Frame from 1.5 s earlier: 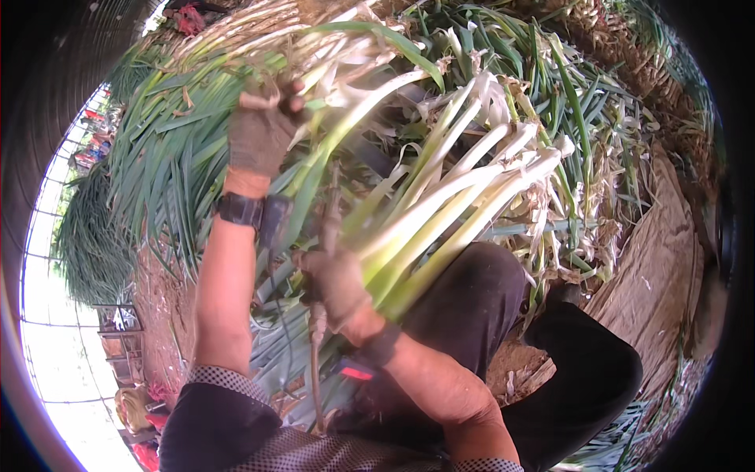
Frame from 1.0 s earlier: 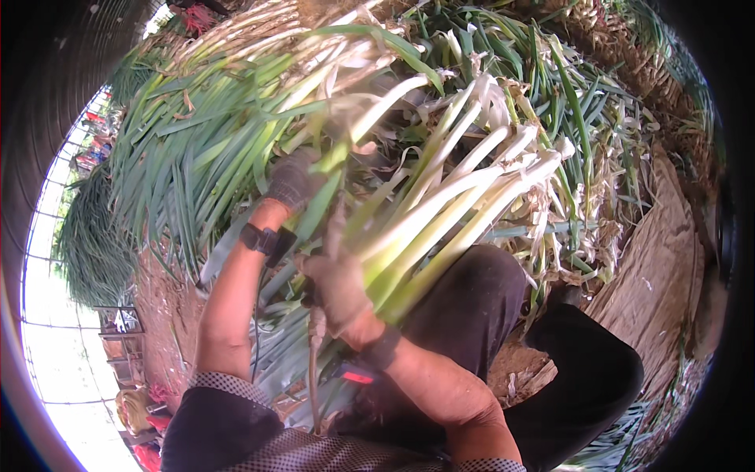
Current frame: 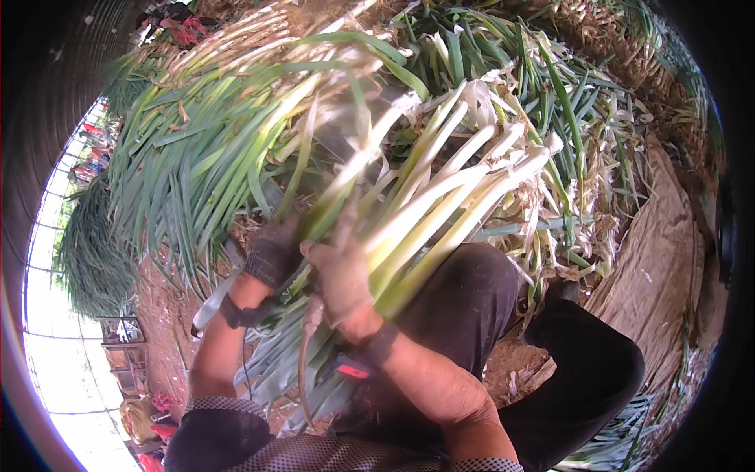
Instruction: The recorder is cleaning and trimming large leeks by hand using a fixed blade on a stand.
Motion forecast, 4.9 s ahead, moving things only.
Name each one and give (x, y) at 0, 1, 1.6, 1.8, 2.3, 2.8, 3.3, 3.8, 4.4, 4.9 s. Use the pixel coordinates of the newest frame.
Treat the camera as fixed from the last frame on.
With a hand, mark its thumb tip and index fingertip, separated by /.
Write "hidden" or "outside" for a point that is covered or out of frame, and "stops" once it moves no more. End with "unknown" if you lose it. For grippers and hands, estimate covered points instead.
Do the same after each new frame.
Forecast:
air nozzle with hose: (342, 236) (333, 236) (346, 230) (348, 229) (355, 211) (336, 217) (332, 228) (328, 229) (349, 220) (349, 219)
thick curved leek: (316, 219) (294, 225) (303, 243) (300, 245) (302, 238) (293, 206) (298, 209) (296, 243) (295, 251) (278, 250)
left hand: (303, 244)/(297, 221) (296, 241)/(282, 217) (293, 268)/(292, 258) (292, 271)/(291, 258) (287, 271)/(281, 265) (287, 223)/(284, 213) (297, 225)/(295, 210) (291, 272)/(286, 268) (291, 270)/(286, 266) (276, 271)/(268, 261)
right hand: (307, 257)/(350, 212) (297, 258)/(313, 249) (309, 239)/(318, 237) (310, 235)/(316, 236) (327, 198)/(325, 202) (304, 228)/(314, 228) (298, 248)/(310, 241) (297, 243)/(310, 244) (314, 218)/(321, 220) (312, 230)/(319, 229)

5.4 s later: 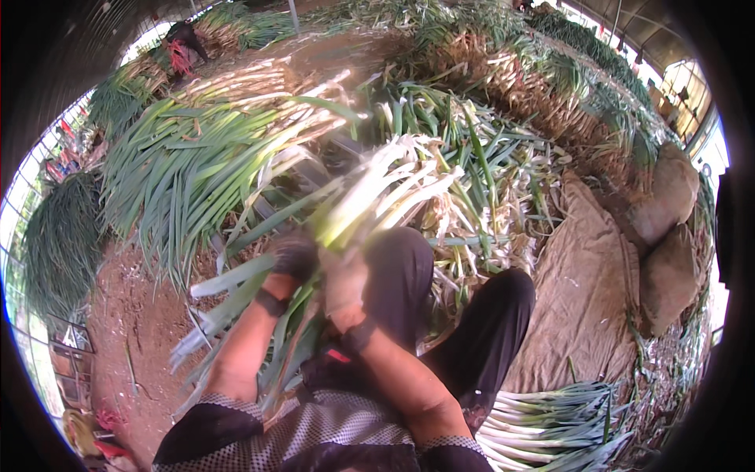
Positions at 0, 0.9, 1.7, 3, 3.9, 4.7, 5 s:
air nozzle with hose: (344, 254) (356, 261) (306, 314) (325, 216) (345, 209) (351, 216) (361, 195)
thick curved leek: (326, 234) (321, 242) (329, 225) (316, 252) (316, 252) hidden hidden
loose green leek leaf: hidden hidden hidden (337, 117) (316, 174) (363, 163) (363, 163)
left hand: (313, 249)/(305, 230) (319, 271)/(312, 253) (312, 250)/(300, 244) (314, 164)/(309, 158) (291, 203)/(289, 194) (334, 135)/(327, 124) (275, 174)/(266, 161)
right hand: (324, 245)/(327, 252) (340, 261)/(340, 263) (279, 327)/(291, 317) (301, 217)/(310, 214) (325, 209)/(327, 213) (332, 220)/(332, 223) (338, 201)/(344, 192)

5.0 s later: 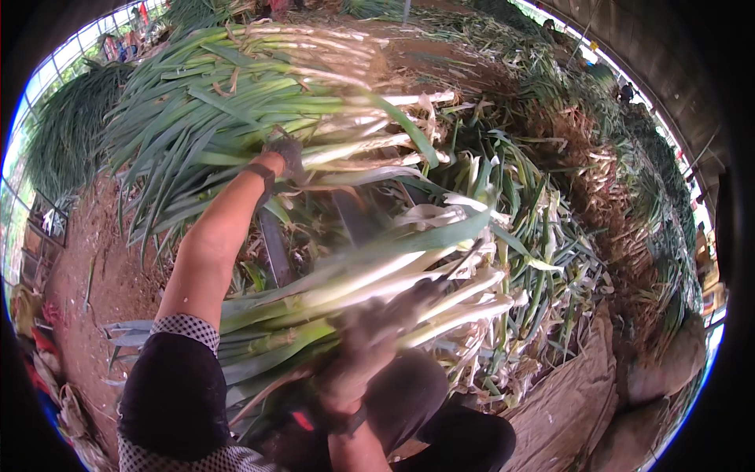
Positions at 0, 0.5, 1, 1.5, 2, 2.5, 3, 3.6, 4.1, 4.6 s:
air nozzle with hose: (392, 314) (296, 305) (308, 293) (334, 278) (314, 276) (319, 258) (294, 272) (282, 288) (274, 303) (284, 288)
small bunch of leeks: (301, 159) (298, 242) (310, 233) (283, 266) (255, 277) (248, 279) (245, 269) (283, 233) (281, 226) (247, 266)
left hand: (296, 182)/(293, 159) (300, 258)/(288, 223) (309, 244)/(308, 215) (259, 304)/(262, 269) (217, 320)/(224, 285) (213, 328)/(216, 294) (228, 299)/(236, 275) (276, 238)/(282, 222) (278, 233)/(275, 214) (244, 288)/(242, 266)
right hand: (357, 310)/(371, 295) (260, 311)/(266, 305) (274, 293)/(281, 286) (304, 277)/(302, 274) (278, 281)/(288, 276) (292, 256)/(291, 258) (261, 279)/(267, 280) (252, 295)/(261, 296) (243, 322)/(256, 316) (252, 295)/(264, 296)

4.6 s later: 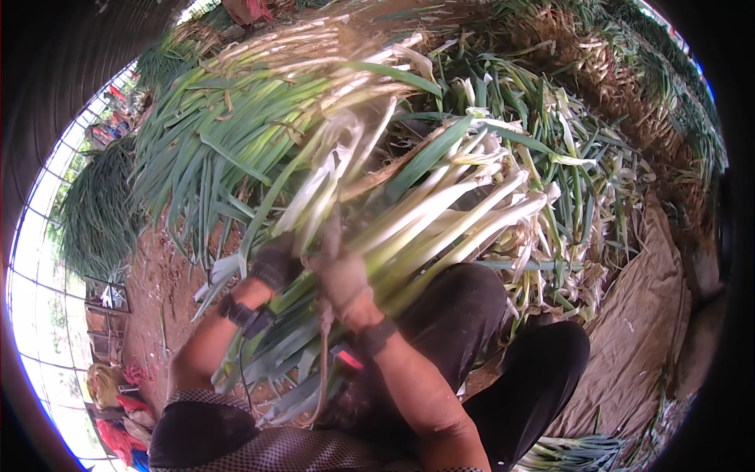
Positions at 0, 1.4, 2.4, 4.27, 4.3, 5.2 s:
air nozzle with hose: (332, 242) (420, 268) (437, 276) (355, 248) (355, 248) (354, 234)
small bunch of leeks: (295, 236) (321, 333) (353, 331) hidden hidden hidden
leek with brown skin: hidden hidden hidden (341, 202) (339, 204) (301, 284)
left hand: (300, 260)/(293, 241) (312, 387)/(314, 356) (335, 363)/(342, 345) (337, 226)/(329, 201) (335, 231)/(328, 204) (291, 320)/(288, 295)
right hand: (303, 256)/(316, 256) (390, 265)/(392, 265) (415, 274)/(411, 280) (327, 258)/(364, 220) (329, 257)/(371, 213) (324, 244)/(328, 243)

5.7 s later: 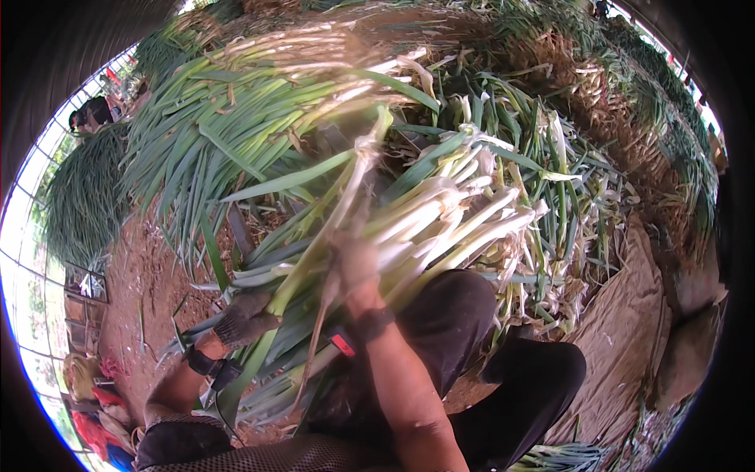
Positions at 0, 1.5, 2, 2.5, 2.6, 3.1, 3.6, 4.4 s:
air nozzle with hose: (355, 229) (424, 267) (422, 270) (345, 239) (337, 250) (324, 255) (321, 255) (312, 256)
leek with brown skin: (289, 289) (328, 329) (327, 333) (320, 333) hidden hidden hidden hidden
thin leek: (334, 176) (334, 176) (334, 176) (334, 176) (334, 176) (331, 177) (327, 190) (320, 185)
left hand: (276, 322)/(273, 311) (309, 356)/(306, 326) (310, 359)/(307, 328) (297, 377)/(307, 368) (280, 320)/(287, 313) (315, 216)/(309, 192) (314, 220)/(313, 209) (312, 208)/(314, 194)
right hand: (331, 231)/(328, 238) (396, 264)/(392, 265) (397, 270)/(396, 271) (312, 247)/(347, 219) (308, 253)/(339, 222) (295, 267)/(307, 266) (292, 264)/(304, 265) (284, 270)/(301, 266)

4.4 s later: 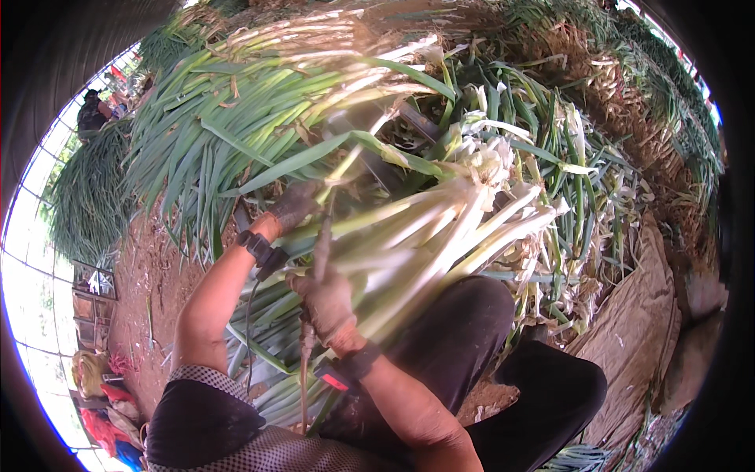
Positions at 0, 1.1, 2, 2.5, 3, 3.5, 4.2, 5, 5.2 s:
air nozzle with hose: (320, 260) (358, 372) (365, 360) (357, 360) (355, 365) (373, 357) (427, 334) hidden hidden
thin leek: (328, 186) (360, 265) (351, 298) (321, 332) (320, 383) (335, 341) (335, 395) (379, 409) (370, 400)
left hand: (320, 207)/(321, 192) (373, 293)/(376, 264) (354, 312)/(350, 275) (314, 337)/(311, 317) (294, 373)/(295, 352) (328, 341)/(335, 324) (315, 371)/(322, 356) (365, 407)/(364, 388) (342, 411)/(345, 392)
right hand: (290, 275)/(308, 269) (320, 381)/(332, 369) (332, 370)/(342, 357) (321, 377)/(335, 357) (324, 389)/(337, 383) (342, 377)/(356, 372) (396, 341)/(402, 344) (459, 331)/(488, 307) (520, 311)/(525, 312)

